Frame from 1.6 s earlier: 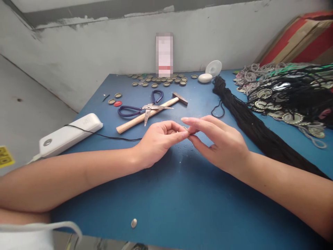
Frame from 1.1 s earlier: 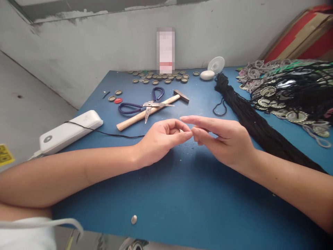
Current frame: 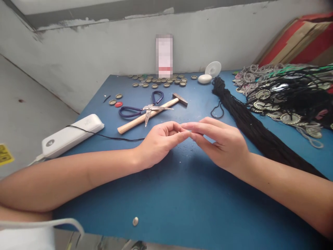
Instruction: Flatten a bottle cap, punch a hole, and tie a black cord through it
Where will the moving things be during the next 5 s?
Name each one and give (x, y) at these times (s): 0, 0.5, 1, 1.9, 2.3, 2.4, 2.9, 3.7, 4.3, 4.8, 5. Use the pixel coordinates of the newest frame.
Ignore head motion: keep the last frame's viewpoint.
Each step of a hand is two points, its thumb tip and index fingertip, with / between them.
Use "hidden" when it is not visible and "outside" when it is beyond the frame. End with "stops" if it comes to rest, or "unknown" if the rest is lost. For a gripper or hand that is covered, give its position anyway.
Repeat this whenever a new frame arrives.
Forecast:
left hand: (196, 131)/(185, 136) (194, 130)/(183, 136) (196, 131)/(184, 137) (197, 130)/(181, 135) (195, 129)/(182, 135) (194, 129)/(182, 135) (188, 128)/(180, 133) (191, 135)/(181, 137) (192, 136)/(182, 137) stops
right hand: (194, 134)/(179, 130) (196, 131)/(182, 120) (193, 136)/(179, 131) (182, 137)/(176, 129) (182, 134)/(175, 128) (183, 134)/(175, 126) (191, 134)/(184, 126) (194, 139)/(190, 124) (194, 141)/(189, 126) (194, 140)/(186, 130) (193, 141)/(182, 133)

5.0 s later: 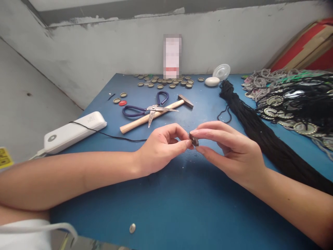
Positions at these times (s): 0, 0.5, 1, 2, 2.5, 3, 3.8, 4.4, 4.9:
left hand: (199, 143)/(189, 144) (201, 144)/(190, 144) (201, 144)/(191, 145) (204, 142)/(191, 142) (202, 143)/(193, 142) (205, 147)/(193, 146) (208, 142)/(191, 142) (208, 145)/(193, 144) (209, 141)/(197, 135)
right hand: (198, 146)/(189, 137) (203, 145)/(187, 137) (202, 144)/(185, 139) (201, 142)/(188, 136) (204, 142)/(190, 139) (203, 144)/(186, 140) (203, 144)/(189, 136) (202, 143)/(187, 139) (205, 144)/(187, 133)

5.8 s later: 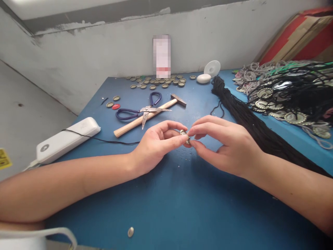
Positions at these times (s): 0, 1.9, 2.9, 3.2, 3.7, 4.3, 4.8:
flattened metal bottle cap: (186, 138) (188, 142) (183, 145) (183, 149) (193, 137) (197, 140) (192, 139)
left hand: (192, 137)/(187, 131) (194, 140)/(188, 134) (187, 147)/(191, 140) (191, 153)/(190, 148) (192, 145)/(186, 126) (197, 153)/(190, 134) (193, 139)/(190, 136)
right hand: (195, 139)/(190, 141) (326, 196)/(306, 187) (194, 144)/(193, 149) (192, 146)/(191, 151) (199, 130)/(203, 136) (205, 128)/(208, 134) (193, 139)/(198, 143)

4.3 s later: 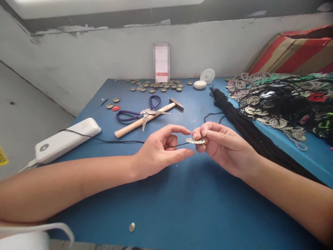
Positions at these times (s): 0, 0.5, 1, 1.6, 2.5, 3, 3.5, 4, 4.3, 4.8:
flattened metal bottle cap: (196, 141) (190, 140) (196, 136) (198, 138) (173, 139) (180, 143) (184, 147) (179, 154) (179, 152) (189, 150)
left hand: (195, 152)/(189, 136) (192, 140)/(188, 137) (194, 143)/(186, 140) (192, 140)/(185, 136) (186, 144)/(179, 137) (194, 147)/(191, 142) (196, 153)/(192, 142) (194, 139)/(184, 142) (187, 135)/(190, 138) (191, 139)/(184, 138)
right hand: (202, 130)/(204, 136) (192, 140)/(195, 144) (202, 129)/(206, 133) (205, 128)/(207, 134) (213, 120)/(216, 128) (204, 134)/(207, 142) (193, 149)/(193, 152) (190, 149)/(187, 140) (181, 154)/(180, 149) (191, 148)/(191, 148)

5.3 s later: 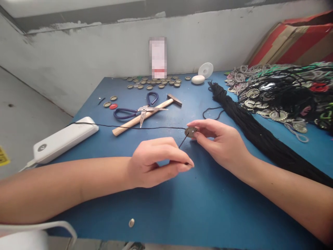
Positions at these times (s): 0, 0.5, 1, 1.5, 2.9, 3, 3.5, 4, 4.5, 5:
flattened metal bottle cap: (191, 132) (187, 138) (186, 141) (186, 142) (186, 143) (186, 144) (189, 146) (186, 143) (186, 145) (190, 145)
left hand: (189, 166)/(195, 172) (188, 148)/(190, 122) (188, 142)/(190, 126) (188, 140)/(189, 126) (189, 143)/(191, 132) (189, 144)/(192, 132) (196, 145)/(191, 135) (191, 144)/(189, 134) (189, 143)/(190, 137) (190, 140)/(188, 136)
right hand: (193, 134)/(187, 128) (191, 145)/(181, 136) (191, 147)/(178, 137) (188, 150)/(180, 136) (189, 144)/(182, 139) (189, 143)/(182, 139) (191, 142)/(181, 137) (192, 141)/(186, 140) (192, 144)/(190, 147) (193, 147)/(196, 145)

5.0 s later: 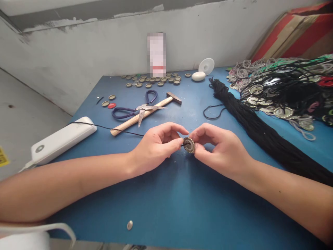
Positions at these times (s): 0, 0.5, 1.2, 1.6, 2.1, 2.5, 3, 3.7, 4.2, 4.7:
flattened metal bottle cap: (189, 145) (185, 144) (184, 140) (185, 140) (183, 139) (184, 139) (185, 137) (198, 165) (191, 135) (189, 127)
single black cord: (130, 133) (131, 132) (130, 131) (130, 131) (130, 132) (130, 132) (129, 133) (118, 149) (115, 138) (170, 138)
left hand: (189, 140)/(188, 136) (196, 157)/(189, 140) (195, 151)/(189, 136) (195, 152)/(191, 139) (195, 148)/(190, 135) (195, 150)/(189, 136) (192, 144)/(189, 127) (201, 175)/(200, 164) (175, 130)/(177, 129) (171, 127)/(171, 128)
right hand: (192, 147)/(195, 145) (191, 147)/(196, 145) (195, 144)/(188, 139) (193, 140)/(190, 144) (204, 133)/(200, 131) (197, 140)/(187, 138) (191, 130)/(193, 136) (193, 153)/(195, 156) (192, 130)/(198, 136) (196, 126)/(200, 129)

